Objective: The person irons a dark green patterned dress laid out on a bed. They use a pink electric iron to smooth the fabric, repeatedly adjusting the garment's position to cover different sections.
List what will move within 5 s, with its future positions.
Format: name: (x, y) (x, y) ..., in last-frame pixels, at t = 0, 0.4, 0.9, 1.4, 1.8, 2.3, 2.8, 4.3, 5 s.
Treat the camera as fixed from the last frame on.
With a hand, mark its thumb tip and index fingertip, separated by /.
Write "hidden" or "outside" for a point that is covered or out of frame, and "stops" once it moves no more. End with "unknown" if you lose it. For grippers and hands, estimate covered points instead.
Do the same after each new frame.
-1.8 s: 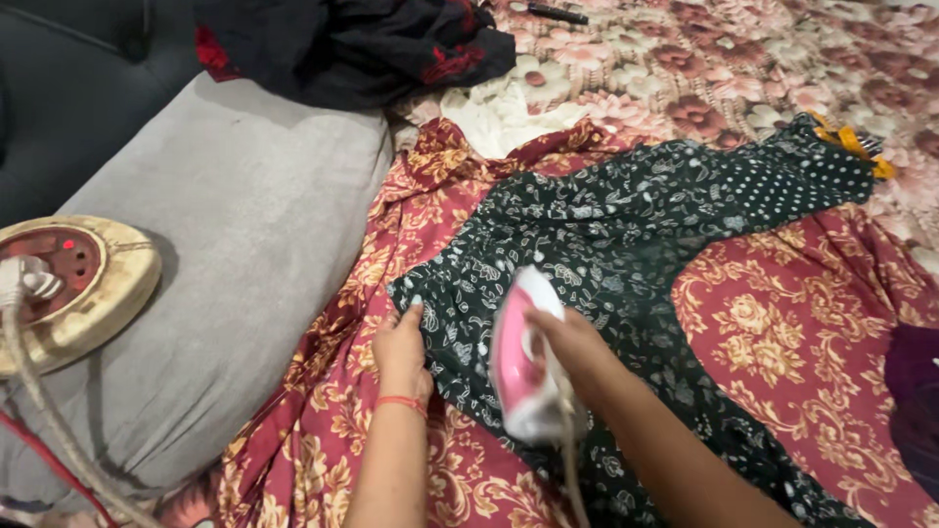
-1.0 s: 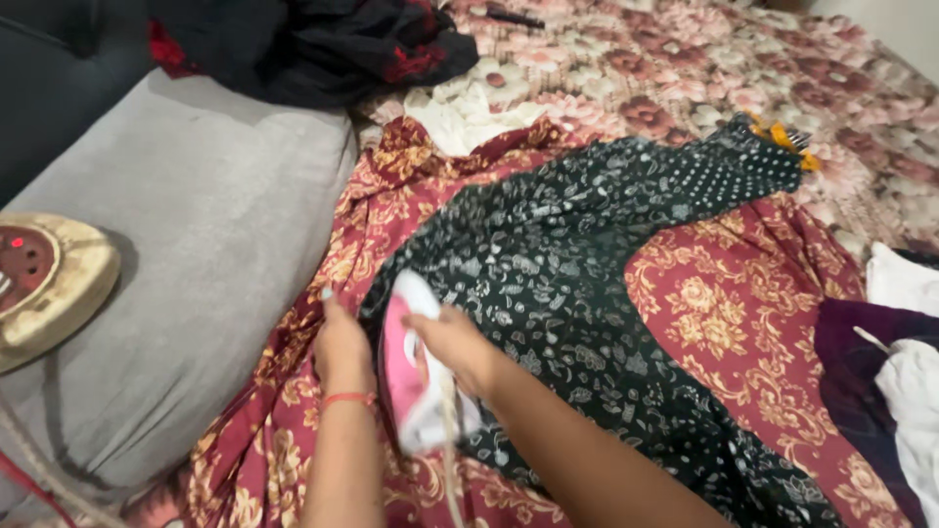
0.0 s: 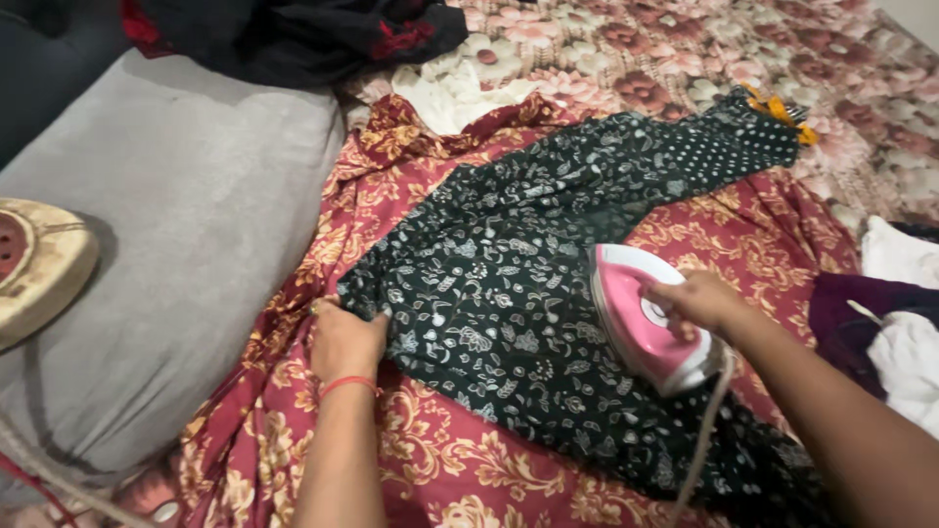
pink and white electric iron: (647, 320) (559, 440) (659, 351) (459, 400) (643, 304) (885, 376) (826, 400) stops
dark green patterned garment with yellow trim: (536, 293) (539, 287) (536, 282) (537, 274) (537, 281) (556, 286) (572, 286) (551, 257) (513, 264)
left hand: (382, 318)/(331, 307) (375, 317)/(349, 330) (368, 310)/(343, 324) (345, 303)/(335, 311) (361, 291)/(328, 299) (442, 354)/(431, 359) (413, 288)/(441, 286) (584, 387)/(556, 392) (464, 320)/(467, 342)
right hand: (643, 295)/(654, 310) (577, 435)/(564, 419) (657, 332)/(667, 340) (472, 384)/(467, 372) (642, 281)/(656, 300) (813, 382)/(837, 373) (719, 412)/(734, 395) (753, 522)/(764, 514) (716, 514)/(719, 492)

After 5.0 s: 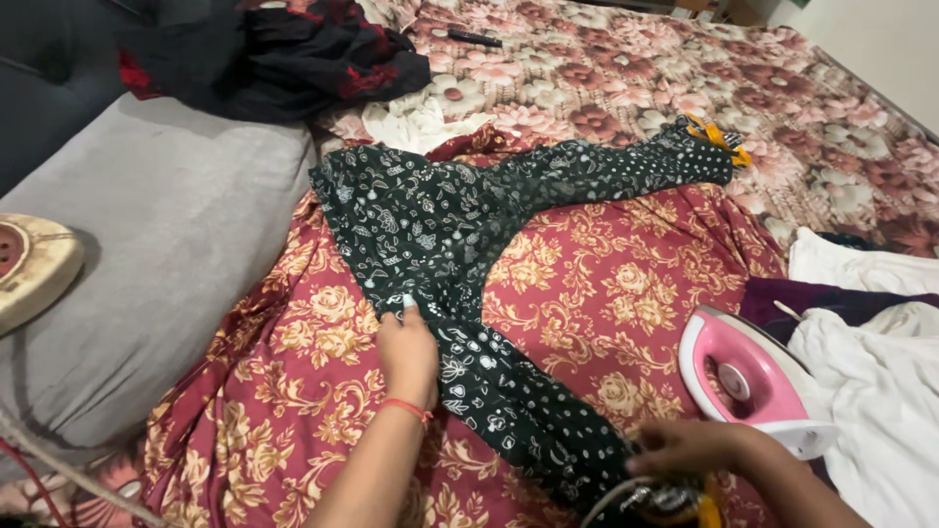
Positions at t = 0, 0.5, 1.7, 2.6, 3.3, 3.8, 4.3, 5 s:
pink and white electric iron: (744, 383) (744, 383) (744, 383) (744, 383) (751, 368) (689, 364) (562, 392) (524, 410)
dark green patterned garment with yellow trim: (455, 257) (440, 262) (486, 281) (484, 280) (483, 279) (474, 274) (472, 276) (481, 268)
left hand: (409, 303)/(415, 324) (463, 337)/(455, 348) (473, 392)/(462, 390) (549, 402)/(543, 383) (601, 473)/(609, 423) (631, 477)/(641, 461) (454, 365)/(418, 361) (433, 338)/(415, 352)
right hand: (641, 474)/(649, 459) (600, 436)/(591, 416) (661, 411)/(667, 389) (722, 496)/(738, 503) (733, 423)/(736, 405) (743, 369)/(739, 374) (562, 368)/(566, 354) (527, 393)/(528, 384)

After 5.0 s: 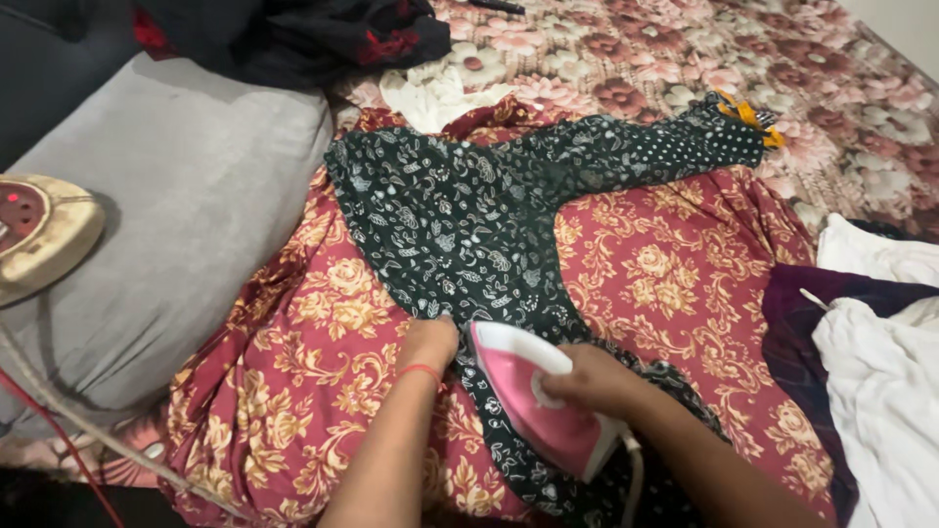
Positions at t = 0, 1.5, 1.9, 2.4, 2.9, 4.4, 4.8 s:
pink and white electric iron: (543, 399) (488, 425) (435, 352) (590, 326) (581, 344) (617, 333) (760, 368)
dark green patterned garment with yellow trim: (499, 249) (482, 264) (492, 254) (487, 255) (484, 256) (491, 261) (502, 259)
left hand: (447, 320)/(428, 333) (383, 306)/(372, 307) (389, 308)/(374, 307) (423, 347)/(409, 342) (428, 356)/(417, 343) (451, 363)/(427, 352) (466, 332)/(455, 335)
right hand: (547, 382)/(546, 372) (504, 408)/(503, 404) (443, 338)/(447, 339) (600, 318)/(606, 327) (590, 332)/(594, 340) (620, 317)/(631, 328) (746, 352)/(762, 356)

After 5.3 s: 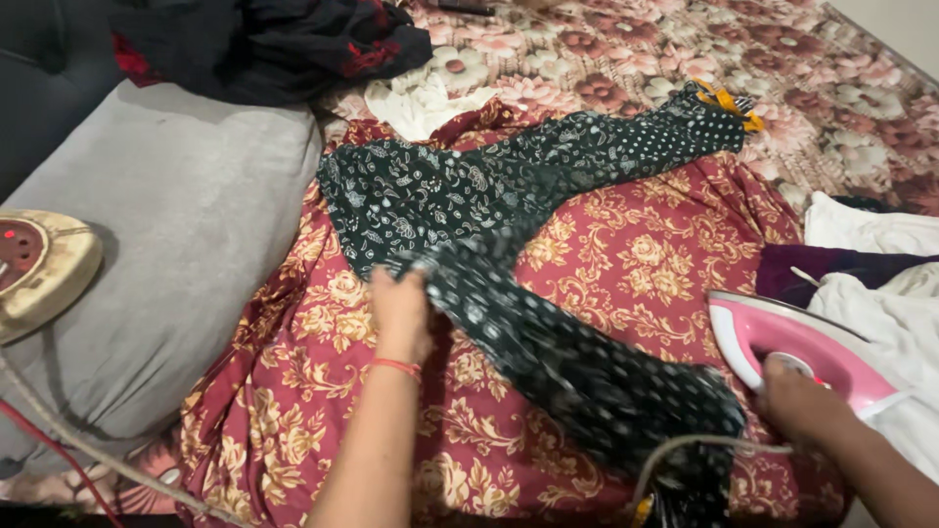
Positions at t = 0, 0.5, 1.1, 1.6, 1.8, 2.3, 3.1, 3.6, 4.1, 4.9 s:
pink and white electric iron: (800, 356) (705, 327) stops
dark green patterned garment with yellow trim: (477, 249) (455, 277) (478, 263) (472, 262) (470, 261) (461, 221) (472, 220) (489, 242) (489, 248) (498, 239)
left hand: (415, 264)/(395, 259) (406, 296)/(376, 289) (374, 285)/(361, 294) (419, 333)/(390, 329) (400, 310)/(384, 311) (389, 257)/(367, 254) (528, 335)/(535, 328) (571, 439)/(559, 444) (610, 465)/(586, 467) (660, 450)/(615, 450)
right hand: (764, 393)/(776, 378) (654, 340)/(660, 327) (741, 306)/(758, 302) (517, 282)/(536, 273) (483, 269)/(501, 261) (510, 208)/(507, 191) (660, 273)/(648, 251) (752, 234)/(753, 220) (724, 290)/(720, 266) (717, 311)/(714, 303)

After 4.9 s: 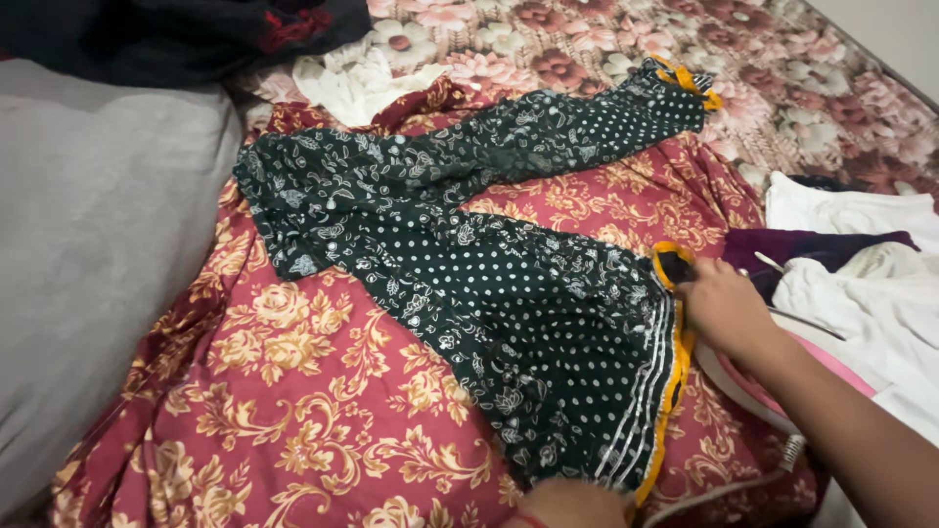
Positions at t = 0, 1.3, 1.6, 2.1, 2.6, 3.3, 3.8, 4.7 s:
pink and white electric iron: (785, 374) (608, 353) (641, 311) (518, 387) (620, 298) (506, 345) (435, 345) (555, 299)
left hand: (646, 481)/(594, 478) (394, 307)/(400, 312) (384, 308)/(383, 315) (381, 317)/(382, 316) (376, 306)/(373, 299) (375, 298)/(366, 282) (367, 295)/(368, 282) (400, 316)/(362, 325)
right hand: (690, 307)/(687, 298) (600, 326)/(611, 324) (629, 286)/(646, 306) (527, 375)/(531, 354) (621, 285)/(624, 294) (511, 328)/(506, 321) (427, 320)/(433, 326) (548, 281)/(558, 280)

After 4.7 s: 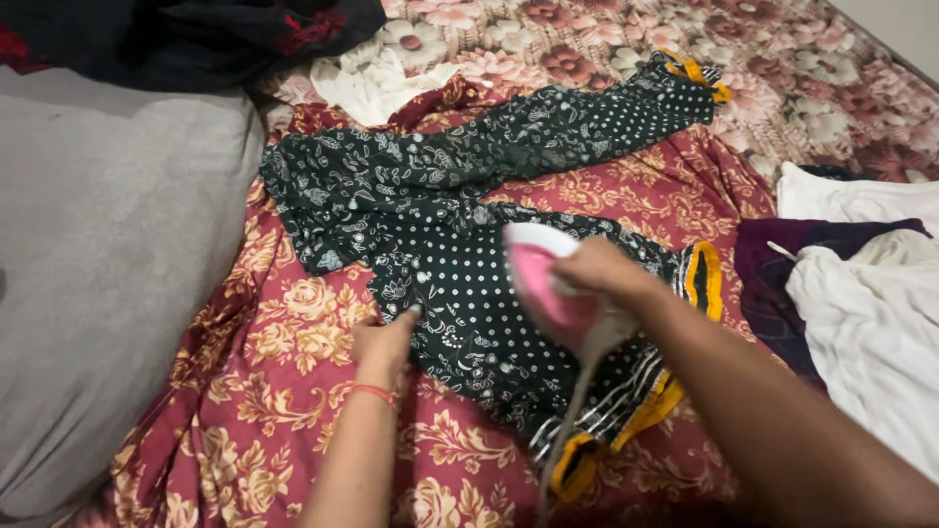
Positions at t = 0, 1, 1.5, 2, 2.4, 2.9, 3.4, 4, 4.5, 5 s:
pink and white electric iron: (565, 290) (633, 327) (650, 318) (644, 260) (568, 321) (662, 299) (688, 281) (684, 253) (638, 299) (459, 274)
dark green patterned garment with yellow trim: (462, 242) (464, 231) (457, 239) (464, 227) (448, 234) (459, 243) (456, 237) (459, 221) (439, 236) (424, 216)
left hand: (416, 309)/(379, 318) (380, 299)/(354, 319) (509, 355)/(484, 294) (528, 449)/(496, 328) (474, 339)/(464, 300) (586, 445)/(592, 392) (588, 433)/(588, 391) (441, 297)/(383, 282) (294, 273)/(305, 274) (277, 273)/(296, 280)
right hand: (559, 273)/(568, 271) (634, 301)/(642, 312) (656, 273)/(649, 293) (658, 208)/(653, 215) (582, 276)/(578, 285) (663, 249)/(673, 272) (696, 254)/(704, 264) (689, 240)/(697, 254) (647, 289)/(625, 283) (462, 266)/(462, 264)

